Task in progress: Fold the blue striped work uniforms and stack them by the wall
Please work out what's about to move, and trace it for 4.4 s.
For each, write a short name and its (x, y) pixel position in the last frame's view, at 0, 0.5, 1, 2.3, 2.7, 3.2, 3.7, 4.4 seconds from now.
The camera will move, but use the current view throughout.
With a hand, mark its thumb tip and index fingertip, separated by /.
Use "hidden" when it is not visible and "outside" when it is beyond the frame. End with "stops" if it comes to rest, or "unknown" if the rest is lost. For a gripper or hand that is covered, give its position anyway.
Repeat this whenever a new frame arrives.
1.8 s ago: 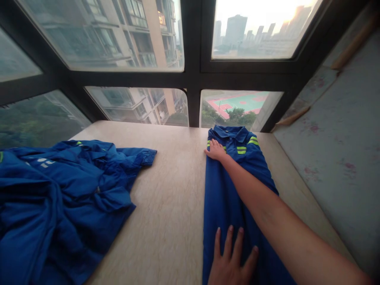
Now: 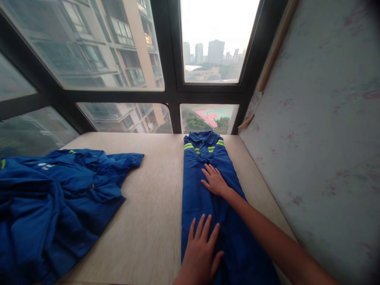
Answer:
blue work jacket with neon stripes: (213, 204) (217, 204) (218, 201) (211, 191) (211, 190) (211, 191) (210, 197) (209, 196)
left hand: (217, 251)/(220, 225) (215, 242)/(218, 221) (208, 227)/(216, 213) (176, 189)/(184, 194) (185, 190)/(188, 184) (178, 194)/(179, 198) (178, 221)/(171, 212) (201, 196)/(203, 182)
right hand: (204, 181)/(202, 171) (232, 281)/(224, 250) (220, 283)/(211, 274) (230, 154)/(230, 153) (235, 184)/(234, 180) (243, 191)/(244, 185) (241, 209)/(243, 200) (220, 194)/(216, 181)

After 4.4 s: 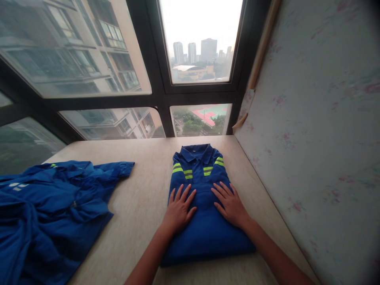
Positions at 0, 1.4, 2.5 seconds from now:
blue work jacket with neon stripes: (204, 206) (195, 193) (206, 171)
left hand: (195, 207)/(197, 190) (160, 195)/(162, 189) (180, 179)/(178, 173)
right hand: (216, 203)/(211, 189) (225, 176)/(222, 174) (192, 189)/(193, 176)

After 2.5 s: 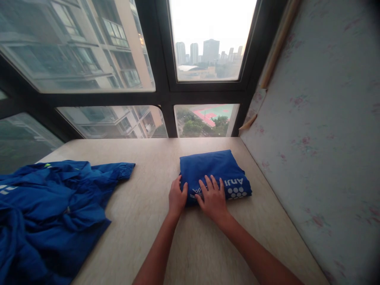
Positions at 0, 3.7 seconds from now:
blue work jacket with neon stripes: (214, 177) (228, 152)
blue work jacket with neon stripes: (31, 226) (2, 236)
left hand: (184, 183)/(181, 177) outside
right hand: (197, 195)/(199, 180) (191, 220)/(187, 213)

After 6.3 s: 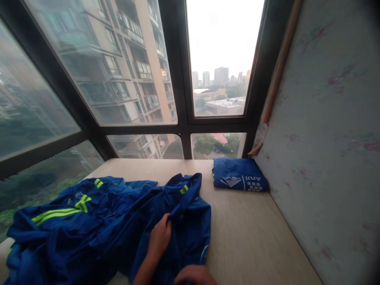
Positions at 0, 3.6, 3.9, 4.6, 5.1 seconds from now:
blue work jacket with neon stripes: (169, 230) (180, 223) (188, 224) (180, 239) (175, 248)
right hand: (188, 271)/(182, 267) (229, 251)/(229, 235) (264, 213)/(258, 199) (228, 259)/(224, 248) (225, 241)/(222, 234)

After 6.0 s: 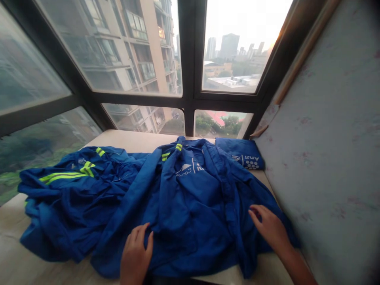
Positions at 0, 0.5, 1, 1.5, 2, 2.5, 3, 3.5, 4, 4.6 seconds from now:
blue work jacket with neon stripes: (196, 210) (199, 208) (199, 208) (199, 209) (199, 208) (201, 208) (201, 208) (206, 206) stops
left hand: (152, 233)/(150, 225) (222, 254)/(222, 248) (229, 251)/(225, 250) (225, 249)/(220, 244) (224, 249)/(218, 244) (218, 259)/(214, 254) (187, 260)/(186, 249) (209, 256)/(205, 271) (215, 253)/(213, 264) (213, 251)/(213, 264)
right hand: (250, 211)/(249, 209) (232, 237)/(227, 228) (235, 245)/(234, 222) (232, 264)/(222, 255) (238, 257)/(235, 245) (233, 256)/(229, 249) (220, 258)/(214, 255) (220, 254)/(214, 250) stops

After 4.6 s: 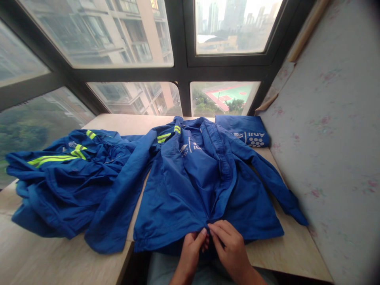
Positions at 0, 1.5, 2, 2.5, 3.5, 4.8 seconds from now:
blue work jacket with neon stripes: (202, 185) (196, 180) (197, 179) (192, 177) (194, 182) (193, 183)
left hand: (207, 228)/(208, 240) (182, 132)/(180, 130) (178, 130)/(177, 131) (169, 113)/(172, 117) (187, 130)/(186, 135) (188, 132)/(184, 139)
right hand: (215, 231)/(206, 228) (219, 133)/(221, 133) (216, 132)/(222, 134) (206, 122)/(209, 119) (192, 133)/(191, 132) (190, 139)/(187, 135)

